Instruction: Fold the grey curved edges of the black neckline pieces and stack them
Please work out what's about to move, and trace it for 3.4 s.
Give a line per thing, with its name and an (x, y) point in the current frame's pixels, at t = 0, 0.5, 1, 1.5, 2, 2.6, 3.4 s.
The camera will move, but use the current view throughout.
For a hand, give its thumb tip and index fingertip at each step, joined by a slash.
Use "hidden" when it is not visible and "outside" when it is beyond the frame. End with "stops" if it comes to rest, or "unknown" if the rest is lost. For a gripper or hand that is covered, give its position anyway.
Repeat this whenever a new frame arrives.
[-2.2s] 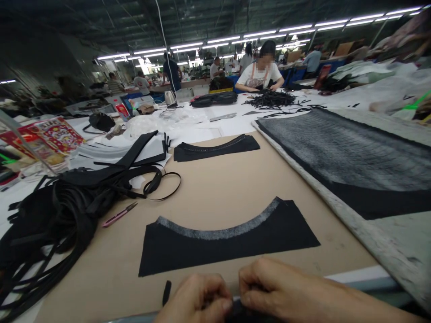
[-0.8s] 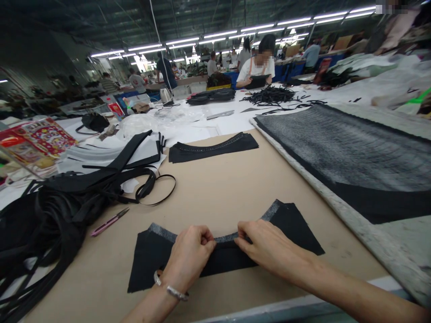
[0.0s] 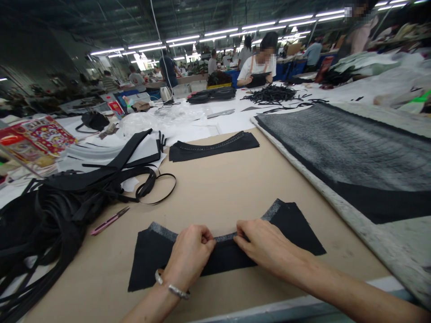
black neckline piece with grey curved edge: (226, 256) (226, 256) (227, 256) (230, 255) (223, 252) (221, 254) (234, 250)
narrow black fabric strip: (225, 245) (225, 245) (225, 245) (230, 244) (225, 246) (225, 246) (234, 243)
left hand: (211, 242)/(214, 248) (209, 241)/(214, 247) (211, 242)/(214, 247) (215, 245)/(228, 241) (216, 262)/(238, 247) (219, 261)/(243, 246) (223, 254)/(240, 244)
right hand: (239, 233)/(242, 241) (239, 233)/(244, 242) (238, 237)/(241, 234) (241, 238)/(243, 230) (252, 231)/(252, 236) (257, 234)/(255, 234) (277, 221)/(278, 219)

